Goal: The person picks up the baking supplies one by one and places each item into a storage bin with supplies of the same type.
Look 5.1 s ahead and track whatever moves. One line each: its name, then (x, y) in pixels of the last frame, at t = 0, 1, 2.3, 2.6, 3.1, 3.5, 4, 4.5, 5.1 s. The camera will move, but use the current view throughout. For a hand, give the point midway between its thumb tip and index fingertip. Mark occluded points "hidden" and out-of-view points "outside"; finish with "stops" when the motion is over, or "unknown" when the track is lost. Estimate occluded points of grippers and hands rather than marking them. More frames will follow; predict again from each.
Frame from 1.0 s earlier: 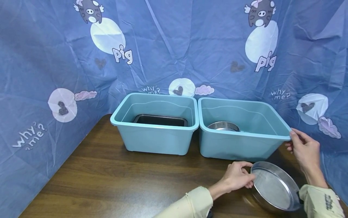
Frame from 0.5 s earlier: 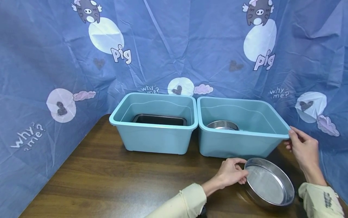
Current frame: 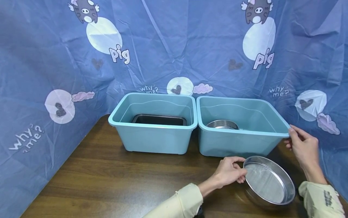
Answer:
round stainless steel flour sieve: (269, 182) (265, 177) (266, 171) (266, 169) (269, 165) (269, 161) (269, 152) (264, 143) (253, 132)
left hand: (242, 164) (236, 160) (236, 154) (236, 152) (237, 150) (237, 145) (236, 138) (232, 131) (225, 122)

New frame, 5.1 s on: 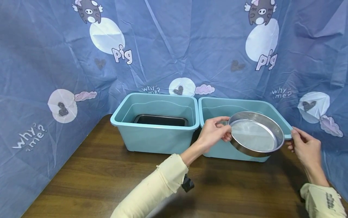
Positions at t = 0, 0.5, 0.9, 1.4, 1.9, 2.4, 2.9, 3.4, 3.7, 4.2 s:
round stainless steel flour sieve: (256, 134) (250, 127) (247, 121) (242, 118) (237, 114) (235, 113) (224, 124) stops
left hand: (227, 123) (223, 118) (221, 114) (218, 111) (215, 108) (215, 107) (213, 107) (213, 108) (213, 109) (210, 112)

